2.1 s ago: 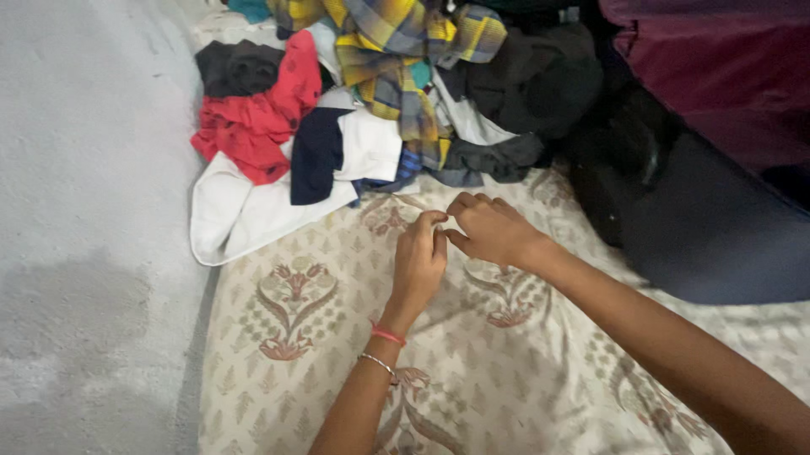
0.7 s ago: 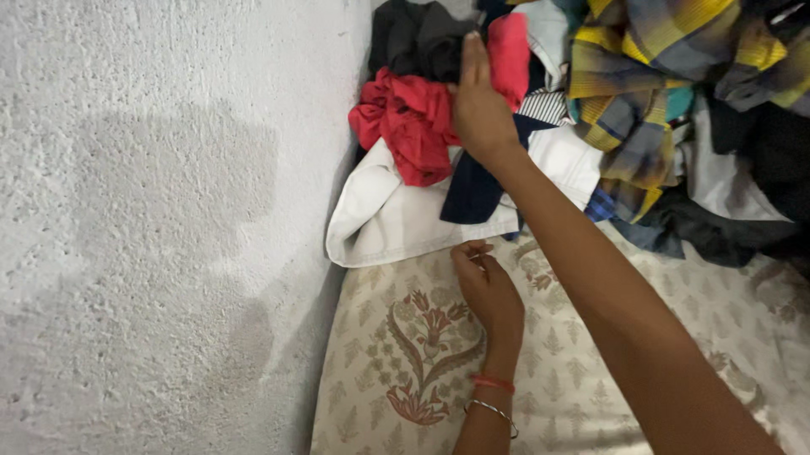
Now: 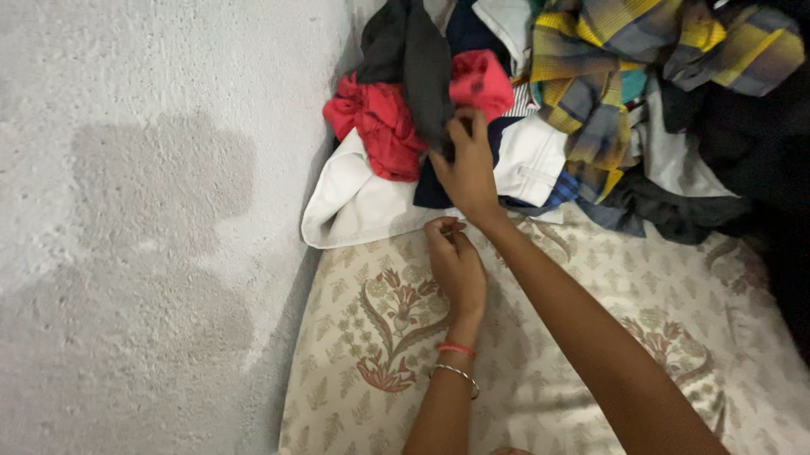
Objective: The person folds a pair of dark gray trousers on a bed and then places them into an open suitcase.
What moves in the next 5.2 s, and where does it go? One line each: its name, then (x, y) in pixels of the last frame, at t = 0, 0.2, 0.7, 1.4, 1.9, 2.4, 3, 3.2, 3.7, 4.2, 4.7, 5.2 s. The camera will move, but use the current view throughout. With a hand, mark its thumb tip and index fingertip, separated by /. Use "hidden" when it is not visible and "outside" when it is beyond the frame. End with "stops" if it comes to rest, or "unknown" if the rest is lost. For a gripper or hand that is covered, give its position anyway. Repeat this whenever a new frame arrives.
dark gray trousers: (415, 63) (441, 87) (510, 192) (536, 253) (548, 250) (548, 253) (588, 271) (587, 282) (610, 322) (575, 329) (646, 380) (601, 362)
left hand: (454, 230)/(453, 221) (441, 222)/(446, 218) (487, 232)/(470, 221) (490, 253)/(470, 236) (452, 241)/(460, 247) (455, 245)/(455, 252) (470, 243)/(472, 245) (488, 246)/(489, 245) (523, 278)/(464, 236) (424, 269)/(419, 232) (576, 304)/(570, 322) (523, 284)/(516, 272)
right hand: (435, 154)/(447, 129) (475, 179)/(487, 155) (579, 275)/(572, 272) (641, 309)/(606, 314) (699, 289)/(637, 287) (619, 341)/(617, 329) (786, 315)/(706, 299) (651, 397)/(622, 390) outside outside (607, 390)/(589, 379) (584, 375)/(580, 373)

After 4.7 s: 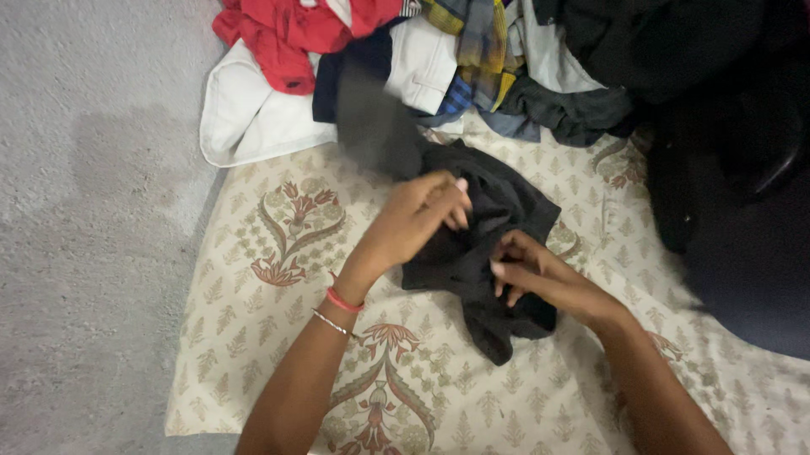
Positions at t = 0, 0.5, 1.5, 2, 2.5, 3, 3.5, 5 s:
dark gray trousers: (475, 234) (456, 230) (480, 222) (459, 220) (470, 257) (450, 228) (442, 226) (469, 334)
left hand: (462, 187)/(464, 207) (430, 179)/(424, 168) (468, 199)/(446, 202) (382, 144)/(390, 154) (482, 215)/(467, 223) (244, 142)/(240, 133) (403, 176)/(373, 137) (382, 226)/(378, 256)
right hand: (497, 267)/(490, 261) (484, 258)/(486, 259) (460, 293)/(444, 262) (472, 278)/(477, 237) (511, 243)/(517, 238) (650, 205)/(650, 203) (548, 216)/(569, 198) (545, 316)/(533, 329)

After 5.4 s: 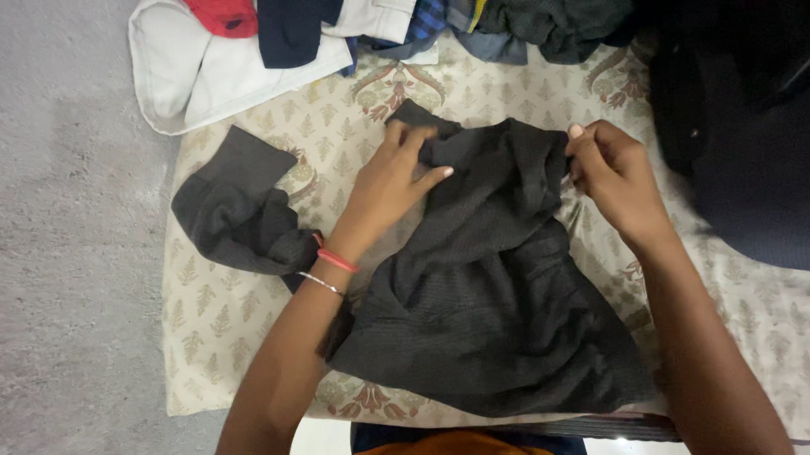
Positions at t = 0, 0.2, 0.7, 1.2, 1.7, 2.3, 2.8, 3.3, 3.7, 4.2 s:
dark gray trousers: (475, 278) (476, 271) (470, 270) (476, 259) (476, 260) (456, 225) (454, 210) (452, 211) (446, 213) (445, 212)
left hand: (447, 170)/(427, 131) (406, 130)/(407, 129) (366, 124)/(333, 109) (392, 210)/(384, 145) (364, 205)/(367, 179) (99, 97)/(104, 101) (263, 101)/(218, 61) (348, 151)/(300, 122) (327, 144)/(287, 130) (322, 187)/(309, 186)
right hand: (572, 128)/(568, 159) (578, 129)/(566, 152) (528, 178)/(550, 161) (652, 135)/(671, 124) (649, 132)/(668, 131) (654, 129)/(671, 125) (619, 129)/(658, 82) (592, 148)/(601, 125) (596, 143)/(614, 125) (619, 140)/(639, 122)

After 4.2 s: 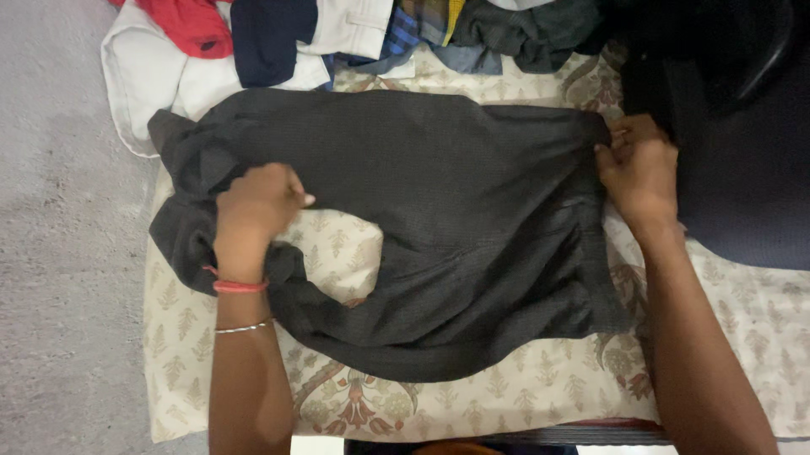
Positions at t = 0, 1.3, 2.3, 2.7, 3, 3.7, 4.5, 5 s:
dark gray trousers: (430, 221) (434, 229) (431, 216) (435, 215) (440, 222) (441, 222) (418, 173) (419, 178)
left hand: (308, 199)/(296, 198) (340, 223)/(338, 206) (504, 353)/(506, 277) (516, 312)/(502, 293) (472, 354)/(481, 300) (396, 319)/(408, 285) (386, 112)/(376, 99) (400, 126)/(395, 105)
right hand: (596, 147)/(614, 129) (592, 148)/(588, 127) (518, 256)/(527, 222) (600, 335)/(578, 294) (697, 349)/(644, 304) (697, 339)/(660, 306) (598, 125)/(614, 115) (606, 140)/(634, 130)

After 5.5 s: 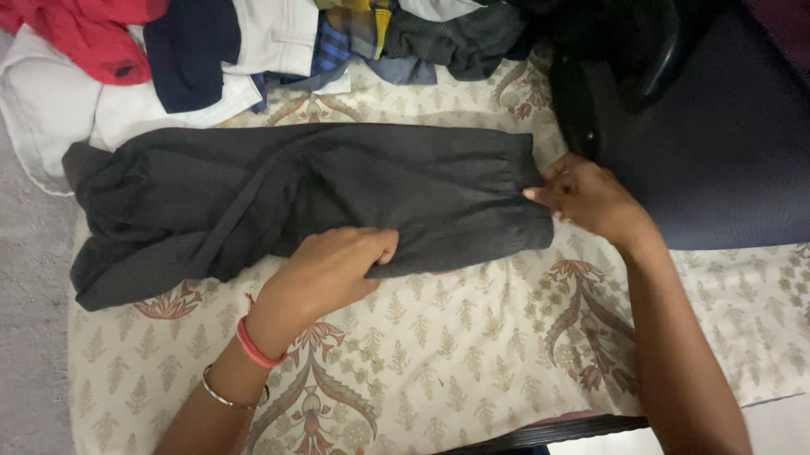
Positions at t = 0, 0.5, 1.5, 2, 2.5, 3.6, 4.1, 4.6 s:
left hand: (371, 283)/(369, 262) (405, 287)/(410, 259) (315, 236)/(277, 167) (199, 183)/(192, 184) (183, 141)/(175, 125) (341, 300)/(315, 305) (322, 216)/(297, 220) (158, 147)/(142, 146)
right hand: (524, 193)/(545, 180) (505, 207)/(520, 185) (483, 193)/(498, 161) (430, 237)/(432, 204) (429, 238)/(431, 206) (405, 298)/(411, 285) (414, 265)/(414, 232) (417, 261)/(416, 232)

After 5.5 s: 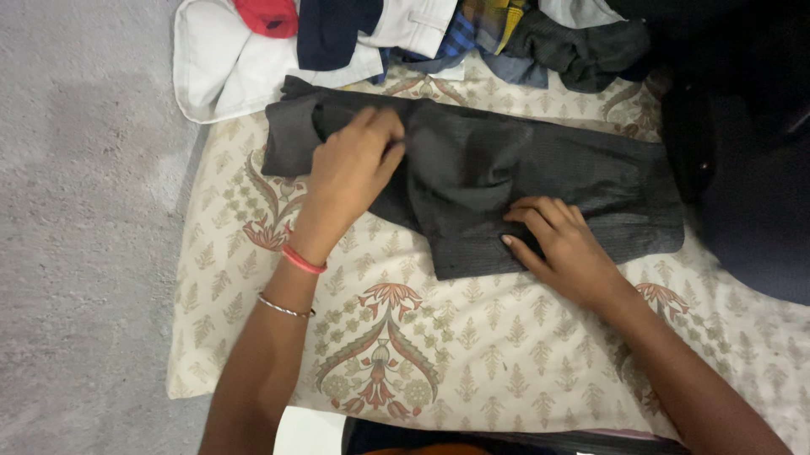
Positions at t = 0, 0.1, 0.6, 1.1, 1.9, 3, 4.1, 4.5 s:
dark gray trousers: (462, 177) (470, 184) (473, 179) (438, 163) (435, 169) (448, 174) (422, 147) (454, 175)
left hand: (402, 150)/(396, 135) (451, 146)/(463, 124) (293, 122)/(246, 115) (131, 91)/(122, 102) (321, 180)/(311, 173) (360, 212)/(350, 145) (221, 87)/(256, 144) (436, 165)/(416, 166)
right hand: (508, 245)/(511, 219) (511, 244)/(513, 218) (499, 253)/(499, 232) (394, 243)/(391, 206) (388, 229)/(388, 215) (509, 181)/(565, 123) (403, 191)/(407, 179) (522, 170)/(528, 163)

